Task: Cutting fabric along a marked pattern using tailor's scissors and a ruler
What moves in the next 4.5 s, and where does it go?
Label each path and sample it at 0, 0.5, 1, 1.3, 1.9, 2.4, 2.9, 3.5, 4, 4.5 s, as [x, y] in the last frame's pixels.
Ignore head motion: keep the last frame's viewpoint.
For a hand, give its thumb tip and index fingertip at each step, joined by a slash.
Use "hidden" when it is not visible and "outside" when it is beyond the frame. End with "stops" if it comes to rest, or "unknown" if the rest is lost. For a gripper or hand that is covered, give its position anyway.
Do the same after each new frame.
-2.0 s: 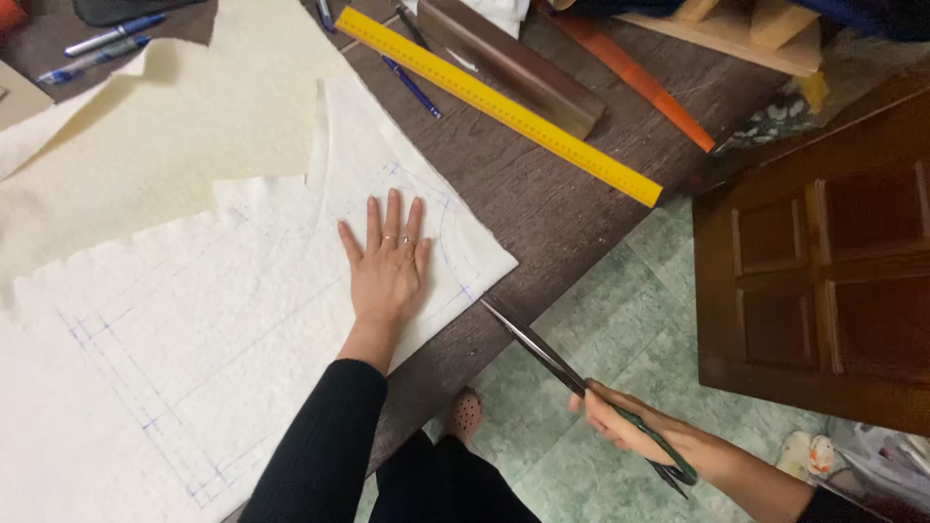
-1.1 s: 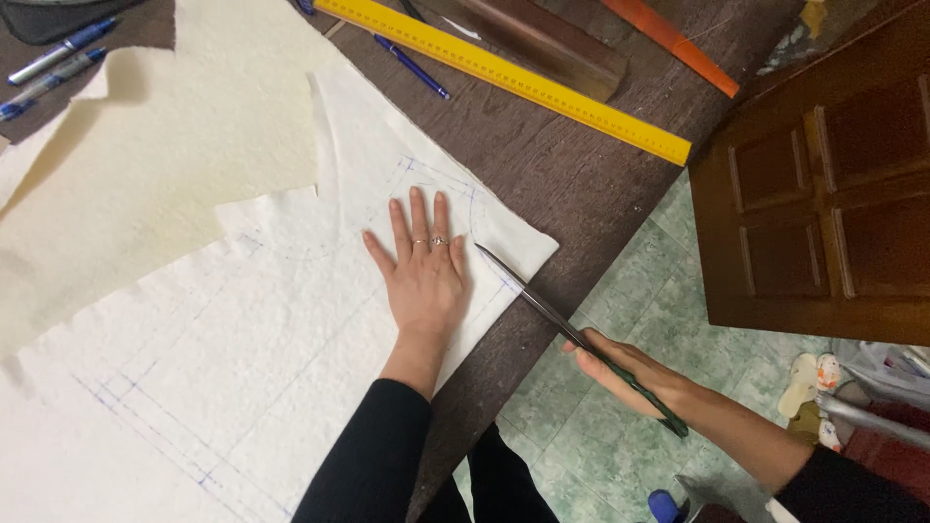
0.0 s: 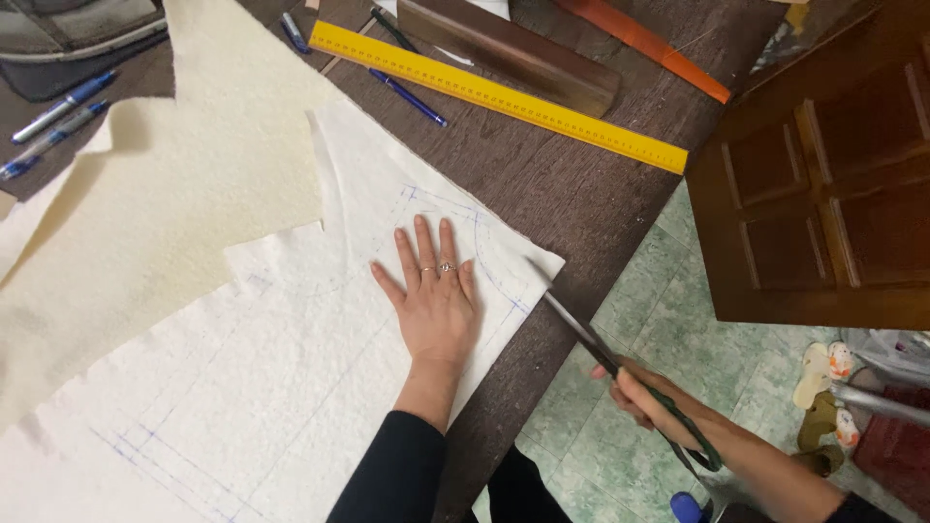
green-handled tailor's scissors: [610, 363] [633, 264] [578, 147] [569, 134] stops
yellow ruler: [497, 97] [497, 97] [497, 97] [497, 97] [469, 96] [314, 239] [290, 362] [281, 361] [256, 183] [276, 153]
dark blue uncapped pen: [410, 97] [410, 97] [410, 97] [410, 97] [410, 97] [410, 97] [377, 100] [551, 106] [575, 195] [551, 224]
left hand: [467, 263]/[444, 219] [475, 264]/[446, 221] [459, 212]/[460, 185] [411, 105]/[409, 85] [443, 85]/[450, 66] [514, 200]/[517, 176] [336, 312]/[322, 276] [378, 285]/[376, 248] [391, 196]/[400, 181] [401, 185]/[405, 173]
right hand: [623, 371]/[590, 374] [617, 306]/[625, 287] [598, 213]/[581, 173] [591, 200]/[577, 164] [597, 153]/[600, 116] [519, 178]/[521, 186] [404, 113]/[382, 101] [543, 81]/[531, 46] [559, 199]/[536, 188] [519, 217]/[520, 206]

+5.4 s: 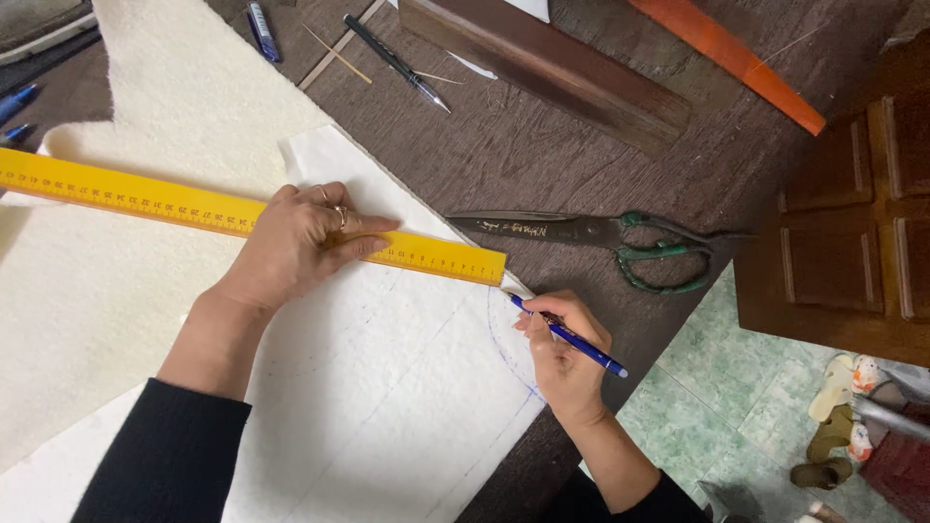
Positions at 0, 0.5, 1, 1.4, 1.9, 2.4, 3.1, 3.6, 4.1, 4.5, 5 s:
green-handled tailor's scissors: [602, 232] [602, 232] [602, 232] [605, 241] [600, 249] [735, 440] [611, 453] [608, 497] [611, 494] [612, 504] [611, 496]
yellow ruler: [232, 215] [214, 206] [197, 159] [192, 149] [176, 162] stops
dark blue uncapped pen: [568, 336] [597, 293] [539, 158] [541, 147] stops
left hand: [387, 246]/[393, 229] [366, 227]/[378, 214] [337, 105]/[343, 85] [355, 130]/[336, 71] [479, 346]/[460, 288] [481, 347]/[461, 288] [467, 348]/[459, 288] [466, 350]/[460, 288] [468, 349]/[466, 286] stops
right hand: [537, 313]/[524, 309] [574, 267]/[560, 253] [552, 165]/[567, 152] [618, 276]/[603, 225] [647, 279]/[610, 224] [715, 453]/[720, 435] [619, 455]/[605, 443] [603, 480]/[609, 495] [602, 477]/[630, 512] [608, 493]/[607, 509] [606, 479]/[626, 509]

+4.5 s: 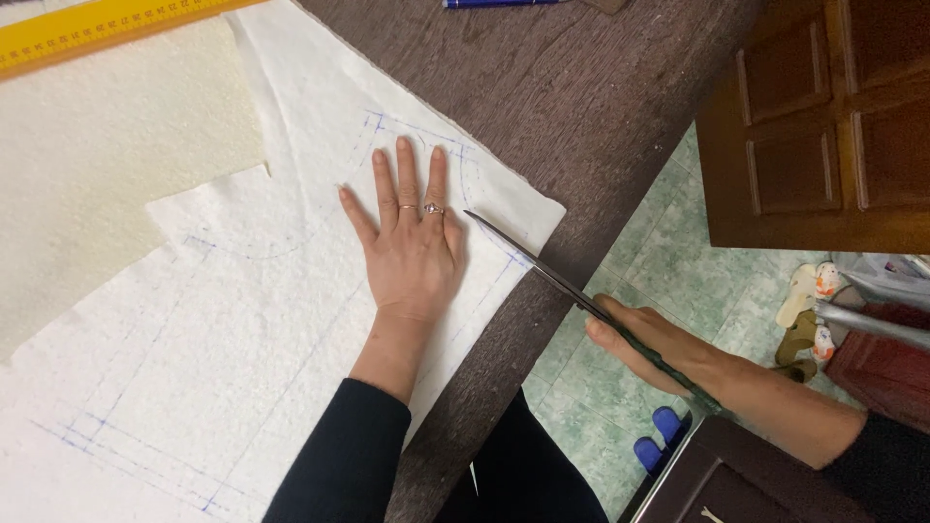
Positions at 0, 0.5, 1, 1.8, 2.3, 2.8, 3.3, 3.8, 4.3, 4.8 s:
green-handled tailor's scissors: [589, 305] [588, 307] [587, 307] [567, 300] [570, 301] [569, 304] [565, 303] [561, 303] [566, 304] [567, 308]
right hand: [587, 321]/[588, 348] [586, 318]/[606, 347] [591, 319]/[601, 352] [560, 307]/[580, 333] [565, 311]/[578, 341] [570, 316]/[574, 308] [570, 322]/[564, 327] [560, 304]/[562, 334] [558, 303]/[560, 338] [562, 305]/[580, 346]

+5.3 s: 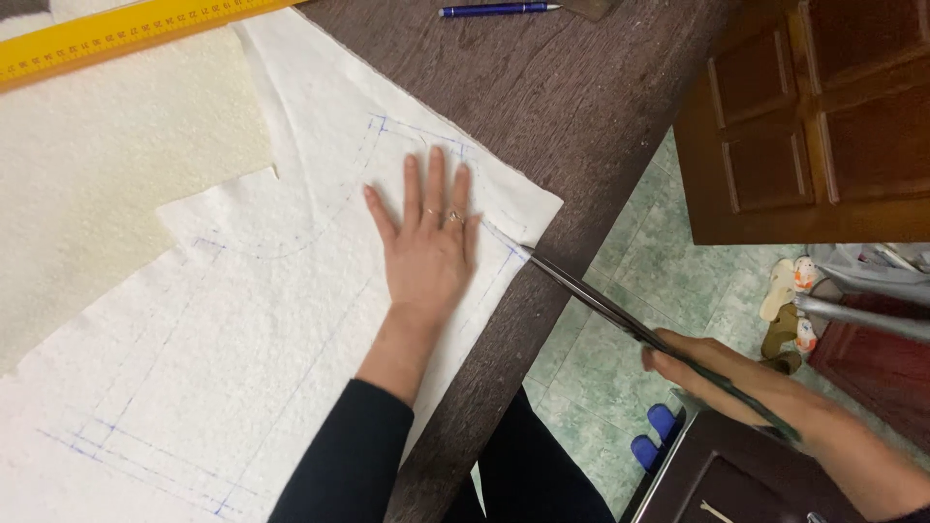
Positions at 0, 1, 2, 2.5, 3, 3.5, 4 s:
green-handled tailor's scissors: [642, 334] [658, 316] [631, 305] [626, 308] [601, 323] [589, 328] [586, 333]
left hand: [478, 214]/[464, 160] [471, 232]/[464, 224] [465, 232]/[466, 223] [498, 254]/[486, 252] [467, 233]/[473, 205] stops
right hand: [657, 359]/[640, 346] [659, 339]/[675, 352] [631, 327]/[638, 343] [632, 329]/[636, 345] [596, 338]/[600, 358] [579, 337]/[592, 365] [571, 335]/[578, 367]

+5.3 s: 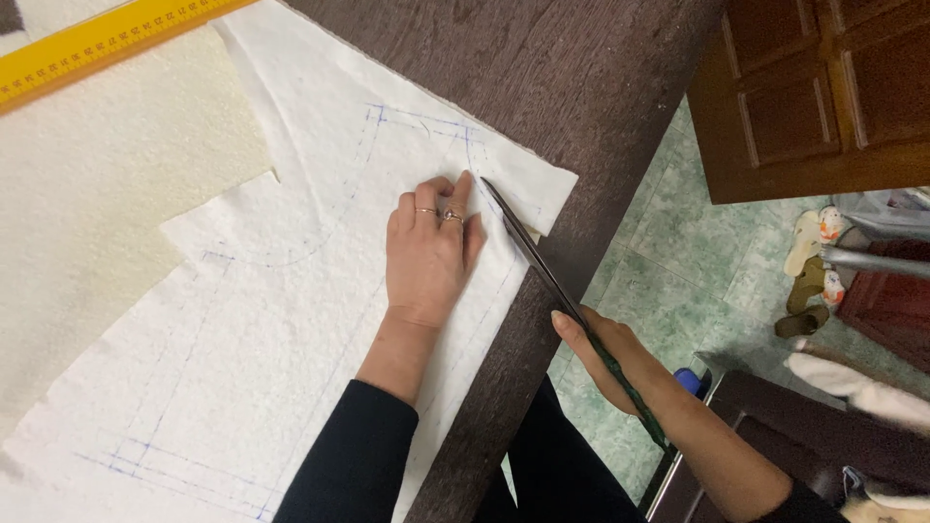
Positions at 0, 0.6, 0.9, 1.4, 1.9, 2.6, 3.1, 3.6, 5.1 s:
green-handled tailor's scissors: [574, 312] [570, 317] [569, 317] [550, 305] [539, 310] [533, 316] [509, 308] [506, 308] [493, 298]
left hand: [475, 216]/[466, 175] [472, 216]/[466, 174] [473, 215]/[466, 174] [450, 184]/[463, 141] [453, 184]/[462, 139] [451, 186]/[460, 141] [449, 188]/[452, 135] [455, 183]/[450, 135] [455, 182]/[455, 133]
right hand: [556, 309]/[553, 331] [547, 312]/[541, 340] [550, 307]/[532, 331] [534, 306]/[530, 313] [521, 307]/[514, 324] [528, 341]/[532, 311] [495, 315]/[509, 297] [484, 296]/[499, 358] [473, 289]/[483, 337]

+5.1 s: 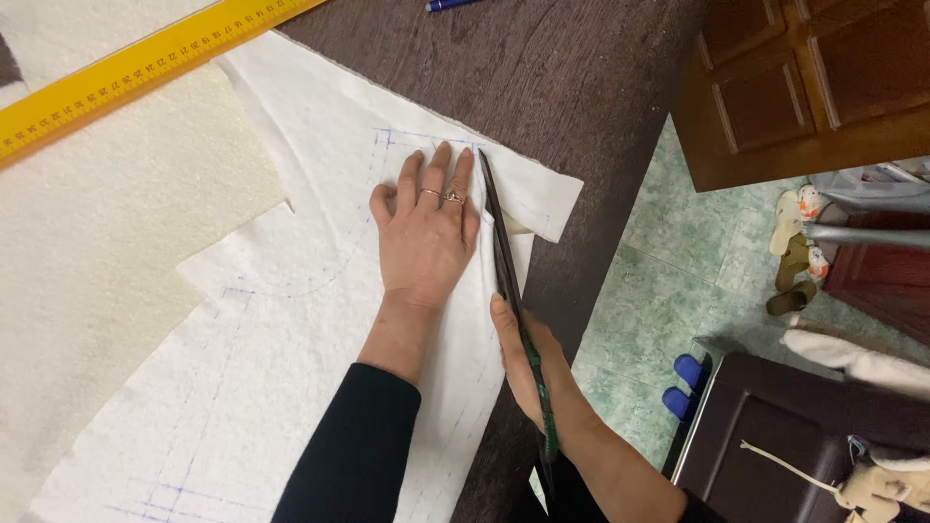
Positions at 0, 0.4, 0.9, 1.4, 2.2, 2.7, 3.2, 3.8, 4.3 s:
green-handled tailor's scissors: [516, 308] [513, 309] [502, 293] [497, 294] [673, 316] [709, 335] [685, 321] [647, 253] [607, 191]
left hand: [469, 197]/[465, 150] [471, 193]/[468, 148] [468, 195]/[465, 146] [466, 202]/[472, 148] [554, 246]/[517, 185] [561, 258]/[537, 200] [563, 255]/[550, 193] [483, 202]/[445, 138] [532, 224]/[492, 158]
right hand: [496, 300]/[509, 347] [493, 293]/[504, 348] [486, 278]/[474, 321] [485, 278]/[463, 312] [671, 308]/[647, 345] [725, 328]/[674, 355] [684, 324]/[666, 348] [620, 257]/[654, 278] [588, 212]/[598, 208]

